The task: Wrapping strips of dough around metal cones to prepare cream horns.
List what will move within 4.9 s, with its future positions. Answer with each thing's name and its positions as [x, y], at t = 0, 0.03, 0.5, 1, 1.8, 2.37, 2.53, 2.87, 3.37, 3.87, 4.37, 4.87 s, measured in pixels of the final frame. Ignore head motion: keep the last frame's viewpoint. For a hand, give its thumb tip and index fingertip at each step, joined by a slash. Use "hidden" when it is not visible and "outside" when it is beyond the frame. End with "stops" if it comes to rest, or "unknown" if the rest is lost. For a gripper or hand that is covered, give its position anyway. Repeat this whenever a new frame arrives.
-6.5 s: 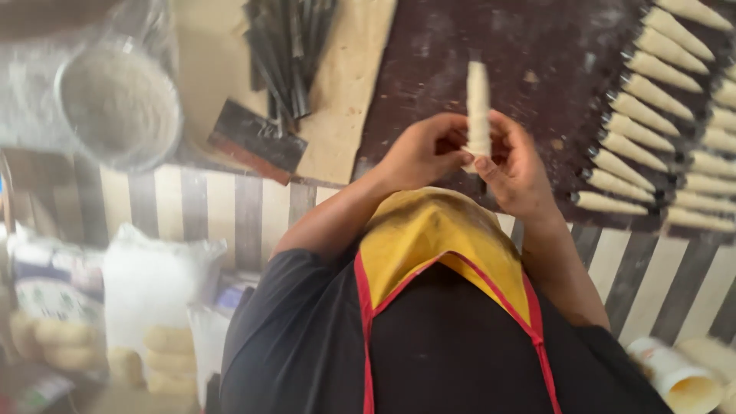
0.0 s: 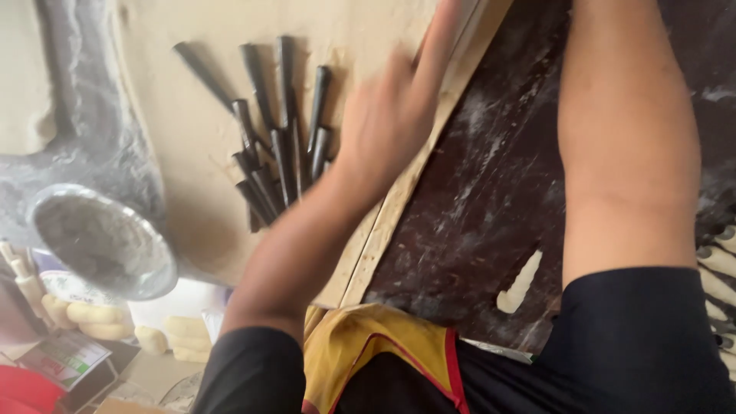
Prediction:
dough-wrapped metal cone: [520, 283] [520, 283] [520, 283] [520, 283] [520, 283] [558, 256] [548, 253] [641, 199] [611, 183] [607, 177] [452, 284] [380, 355]
dough scraper with wooden handle: [438, 40] [435, 52] [413, 158] [322, 246] [243, 169] stops
long dough strip: [405, 190] [405, 190] [405, 190] [405, 190] [405, 190] [405, 190] [405, 190] [405, 190] [478, 26] [357, 192] [362, 127] [380, 122]
left hand: [421, 68]/[444, 7] [409, 105]/[433, 50] [374, 231]/[383, 203] [305, 289]/[303, 278] [257, 237]/[246, 229] [308, 229]/[320, 207] [404, 164]/[411, 132] outside outside outside [367, 340]/[380, 321] [406, 336]/[417, 328]

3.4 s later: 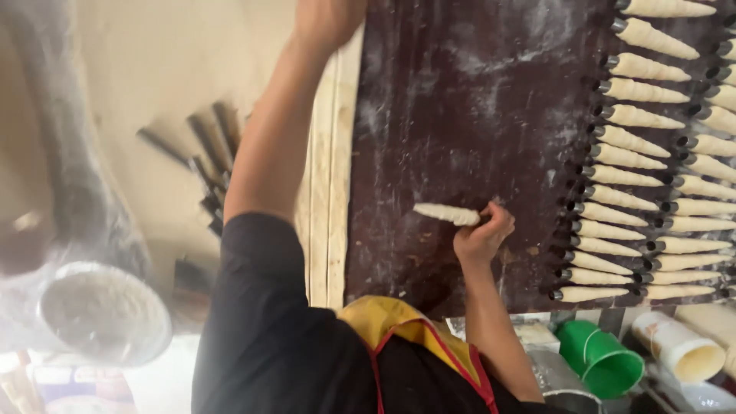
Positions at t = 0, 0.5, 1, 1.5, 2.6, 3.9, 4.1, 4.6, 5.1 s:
dough-wrapped metal cone: [450, 214] [443, 211] [342, 317] [292, 401] [327, 386] outside outside outside outside
long dough strip: [342, 155] [292, 290] [283, 239] [295, 231] [306, 243] [302, 251] [302, 249] [298, 265] [298, 263]
left hand: [356, 10]/[350, 4] outside [288, 394]/[298, 373] [325, 382]/[335, 373] [340, 397]/[346, 386] outside outside outside/[333, 406] outside/[341, 410]
right hand: [474, 216]/[487, 207] [467, 223]/[482, 210] [386, 339]/[395, 336] [345, 405]/outside [358, 402]/[371, 390] outside outside outside outside

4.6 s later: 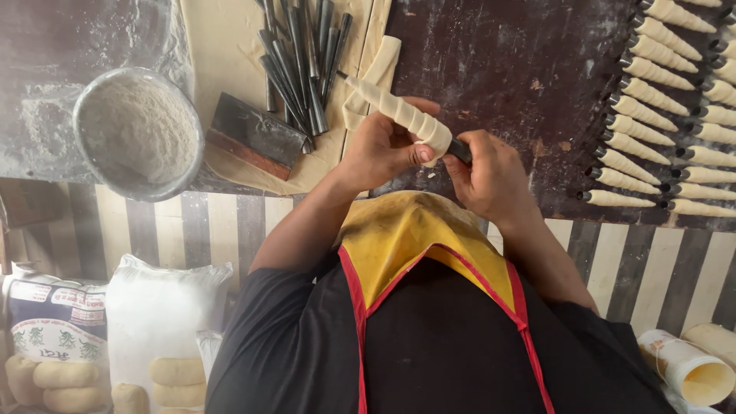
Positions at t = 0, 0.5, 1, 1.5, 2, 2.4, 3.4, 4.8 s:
dough-wrapped metal cone: [403, 113] [409, 110] [407, 116] [413, 116] [422, 105] [437, 106] [471, 138] [495, 140]
long dough strip: [357, 105] [364, 103] [367, 101] [382, 98] [385, 97] [394, 97] [390, 101] [375, 108]
left hand: [431, 156]/[435, 112] [434, 159]/[442, 116] [436, 160]/[443, 124] [437, 167]/[446, 116] [438, 161]/[442, 114] [436, 155]/[445, 123] [446, 172]/[443, 159] [466, 168]/[464, 158]
right hand: [444, 156]/[457, 147] [463, 156]/[454, 172] [471, 139]/[457, 179] [473, 137]/[473, 176] [474, 154]/[455, 175] [492, 149]/[472, 187] [455, 171]/[456, 121] [495, 160]/[481, 137]

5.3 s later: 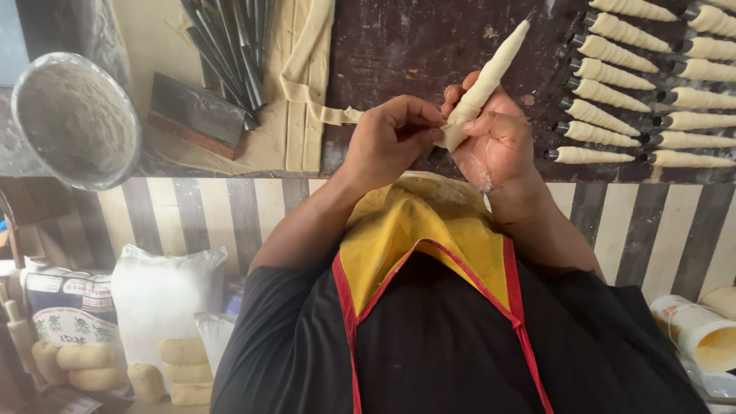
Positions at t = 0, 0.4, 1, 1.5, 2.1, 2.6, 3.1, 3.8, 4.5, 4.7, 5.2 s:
dough-wrapped metal cone: [484, 87] [490, 80] [476, 87] [461, 91] [480, 81] [475, 82] [478, 77] outside hidden hidden hidden
left hand: [439, 136]/[439, 119] [439, 136]/[440, 117] [437, 134]/[436, 109] [441, 132]/[427, 117] [424, 140]/[416, 120] [406, 123]/[403, 107] [418, 116]/[406, 97] outside unknown
right hand: [474, 128]/[469, 82] [476, 127]/[473, 77] [479, 150]/[455, 89] [474, 147]/[448, 100] [450, 94]/[470, 71] [436, 107]/[462, 75] [426, 116]/[469, 65] outside outside [531, 6]/[533, 2] [500, 18]/outside

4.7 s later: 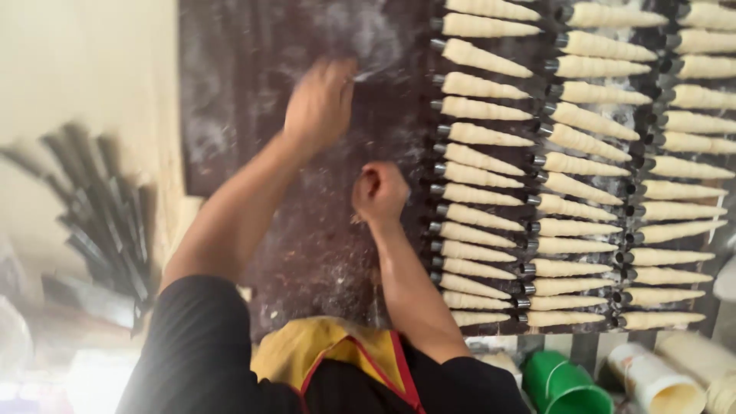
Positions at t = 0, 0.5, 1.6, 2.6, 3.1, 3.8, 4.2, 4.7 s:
long dough strip: [176, 240] [176, 240] [176, 240] [176, 240] [93, 391] [148, 364] [235, 275] [228, 221]
bare dark metal cone: hidden hidden [220, 261] [224, 211] [152, 238] [159, 281] [213, 263] [210, 389]
left hand: [345, 92]/[349, 69] [229, 310]/[229, 308] [220, 290]/[219, 280] outside outside outside outside outside/[128, 410]
right hand: [367, 168]/[367, 166] [336, 185]/[336, 166] [252, 279]/[246, 270] [234, 247]/[230, 229] [181, 266]/[162, 248] [188, 300]/[192, 297] [233, 302]/[238, 283] [219, 407]/[208, 380]

